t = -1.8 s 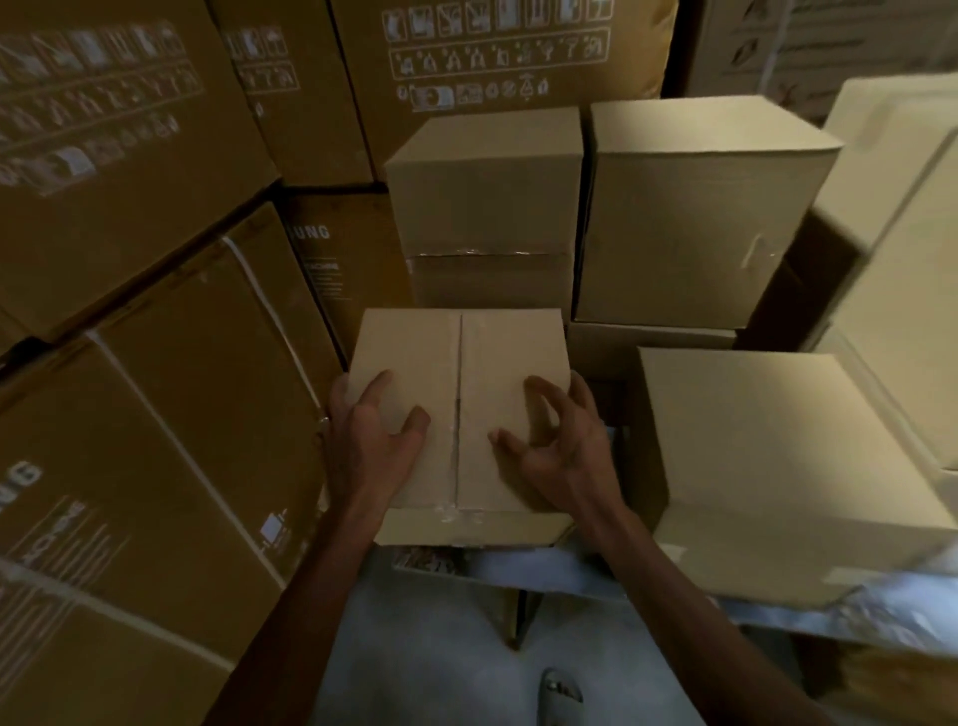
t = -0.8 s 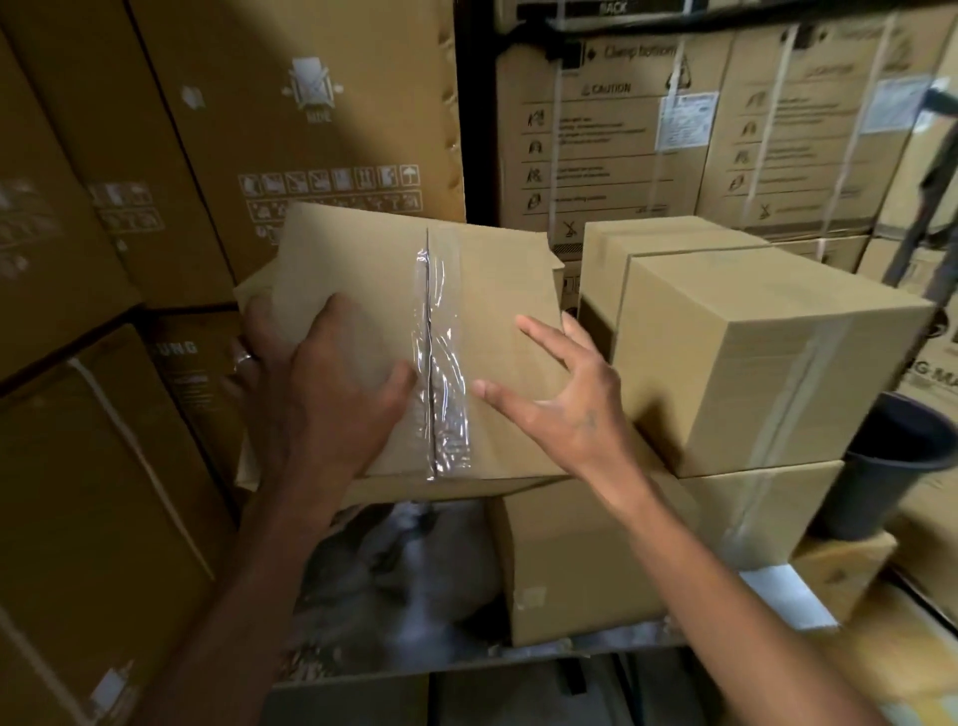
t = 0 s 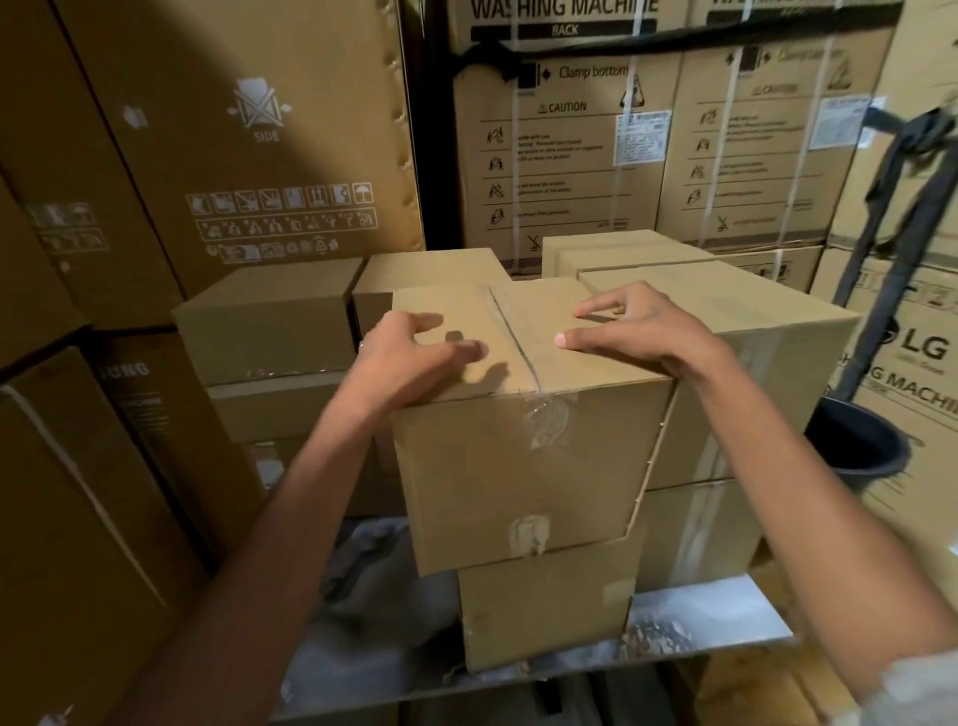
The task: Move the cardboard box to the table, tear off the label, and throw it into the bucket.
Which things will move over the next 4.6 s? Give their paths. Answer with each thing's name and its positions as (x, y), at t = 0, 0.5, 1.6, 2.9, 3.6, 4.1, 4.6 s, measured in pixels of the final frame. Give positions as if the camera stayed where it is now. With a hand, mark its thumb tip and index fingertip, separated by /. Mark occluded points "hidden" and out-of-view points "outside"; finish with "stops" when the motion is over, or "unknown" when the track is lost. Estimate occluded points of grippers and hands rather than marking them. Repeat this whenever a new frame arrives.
taped cardboard box: (527, 427) (559, 421) (588, 404) stops
smaller taped cardboard box: (277, 344) (277, 344) (277, 344) (266, 315) (242, 324) (239, 356) (243, 466)
left hand: (488, 345)/(437, 322) (481, 337)/(465, 320) (218, 426)/(238, 397) (223, 330)/(212, 302) (199, 339)/(196, 307) (198, 371)/(161, 319) (208, 524)/(157, 465)
right hand: (555, 340)/(574, 314) (588, 315)/(586, 307) (272, 461)/(271, 432) (251, 347)/(279, 296) (223, 367)/(256, 350) (230, 372)/(284, 330) (226, 521)/(290, 456)

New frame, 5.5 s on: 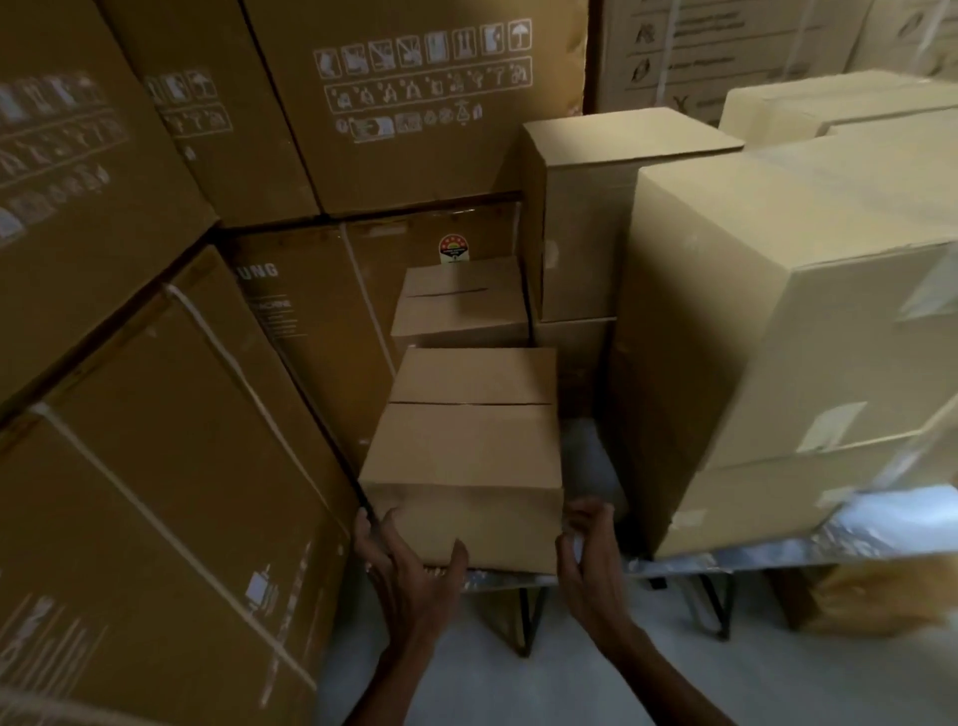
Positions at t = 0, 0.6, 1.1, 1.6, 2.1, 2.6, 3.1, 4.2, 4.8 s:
smaller taped cardboard box: (467, 457) (465, 464) (456, 470) (491, 474) (479, 467) (464, 484) (466, 477) (469, 450) (468, 457)
left hand: (466, 544)/(403, 510) (518, 515)/(479, 467) (437, 532)/(436, 474) (442, 514)/(457, 447) (574, 518)/(533, 461) (428, 550)/(437, 476) (418, 531)/(437, 465) (504, 513)/(531, 445) (499, 514)/(531, 446)
right hand: (568, 532)/(569, 508) (572, 484)/(584, 441) (536, 513)/(513, 452) (524, 509)/(501, 492) (573, 452)/(549, 424) (516, 468)/(492, 459) (527, 473)/(504, 463) (493, 542)/(545, 509) (512, 540)/(550, 507)

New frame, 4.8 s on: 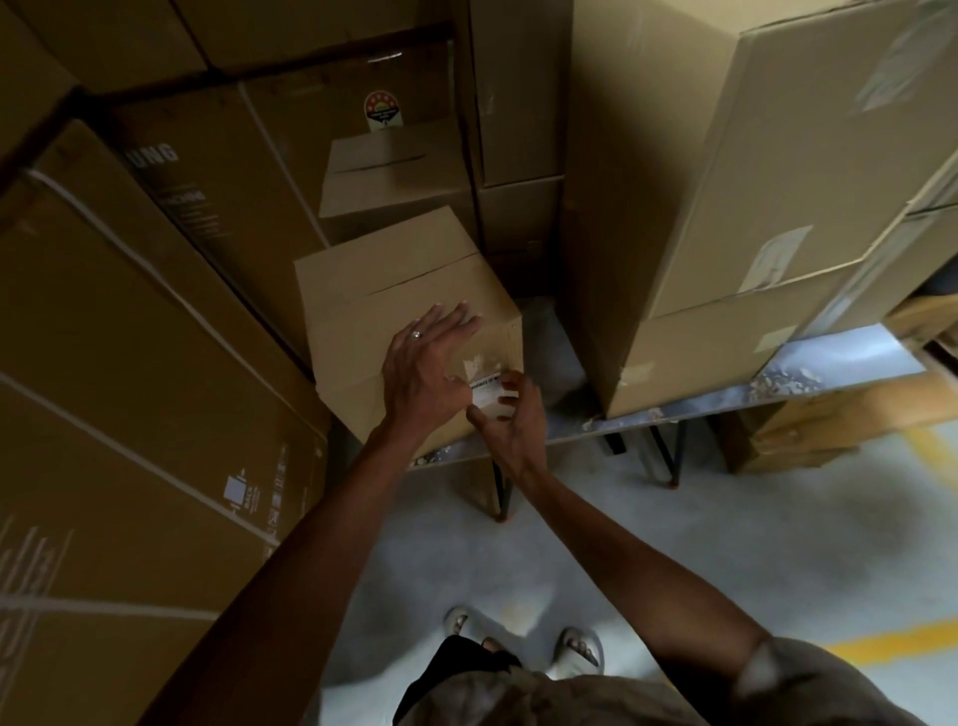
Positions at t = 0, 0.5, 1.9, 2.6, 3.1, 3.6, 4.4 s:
smaller taped cardboard box: (407, 326) (408, 325) (412, 332) (414, 333) (413, 337) (418, 349) (418, 349)
white barcode label: (488, 392) (488, 386) (508, 417) (533, 452) (561, 479) (617, 514) (893, 570)
left hand: (448, 383)/(475, 313) (452, 384)/(474, 314) (453, 380)/(475, 315) (453, 382)/(477, 317) (458, 386)/(477, 318) (481, 421)/(479, 358) (725, 532)/(749, 485)
right hand: (465, 409)/(503, 375) (459, 391)/(504, 372) (509, 426)/(522, 389) (531, 455)/(545, 419) (562, 479)/(578, 430) (608, 515)/(659, 432) (838, 544)/(832, 518)

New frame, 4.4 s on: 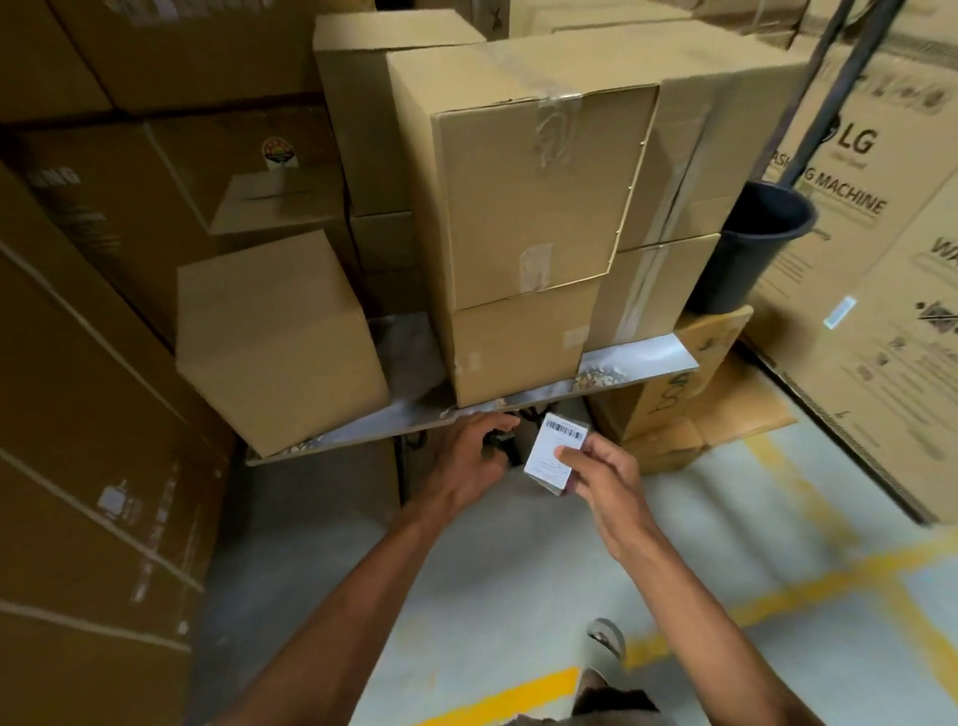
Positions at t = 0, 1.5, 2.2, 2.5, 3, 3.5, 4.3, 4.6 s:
white barcode label: (555, 452) (786, 171) hidden hidden hidden hidden hidden hidden
left hand: (493, 459)/(515, 427) (746, 288)/(762, 265) (748, 288)/(758, 272) (732, 309)/(739, 303) (632, 400)/(637, 391) (448, 448)/(454, 434) (251, 300)/(254, 281) (229, 302)/(216, 288)
right hand: (558, 457)/(554, 438) (784, 177)/(791, 168) (777, 198)/(776, 190) (755, 240)/(752, 231) (647, 330)/(641, 332) (479, 391)/(473, 391) (315, 282)/(312, 268) (304, 291)/(301, 277)

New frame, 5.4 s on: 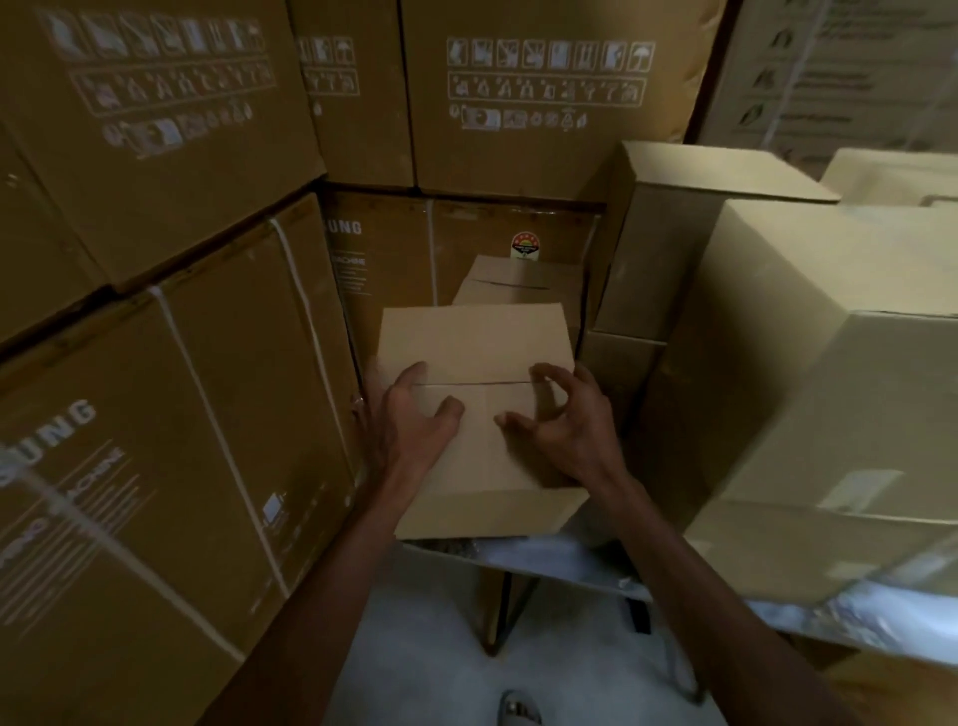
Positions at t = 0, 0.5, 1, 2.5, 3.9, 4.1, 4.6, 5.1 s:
smaller taped cardboard box: (479, 419) (423, 315) (788, 44) outside outside stops
left hand: (454, 398)/(424, 363) (400, 355)/(329, 288) (795, 159)/outside outside outside outside outside outside
right hand: (500, 416)/(535, 366) (482, 369)/(528, 266) outside outside outside outside outside outside

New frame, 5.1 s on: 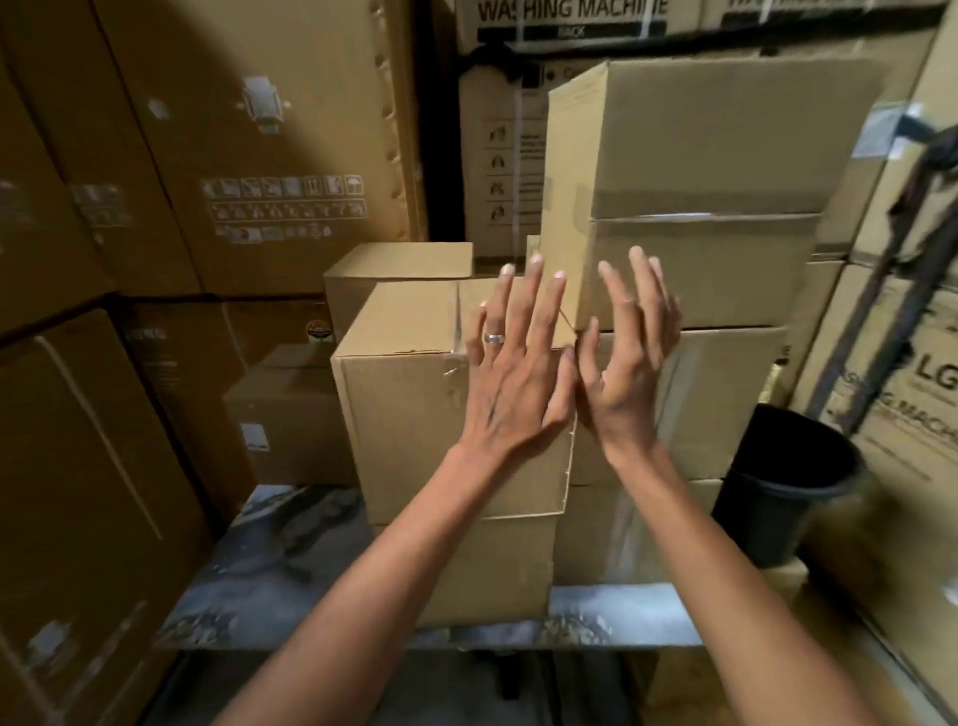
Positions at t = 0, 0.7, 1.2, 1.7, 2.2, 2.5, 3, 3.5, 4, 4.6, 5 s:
smaller taped cardboard box: (696, 202) (696, 202) (688, 196) (703, 178) (719, 118) (681, 92) (641, 148) (629, 176) (639, 171) stops
left hand: (564, 347)/(548, 274) (663, 328)/(660, 249) (678, 271)/(628, 195) (721, 240)/(629, 167) (687, 205)/(653, 96) (657, 166)/(621, 60) (616, 197)/(584, 102) (589, 229)/(576, 144) (616, 240)/(603, 176) (617, 235)/(595, 206) (511, 295)/(495, 269)
right hand: (601, 317)/(614, 266) (699, 295)/(718, 243) (697, 287)/(789, 199) (705, 273)/(800, 174) (714, 220)/(815, 124) (687, 181)/(766, 89) (663, 217)/(706, 149) (659, 241)/(693, 178) (688, 206)/(696, 194) (637, 226)/(632, 214) (536, 304)/(531, 291)

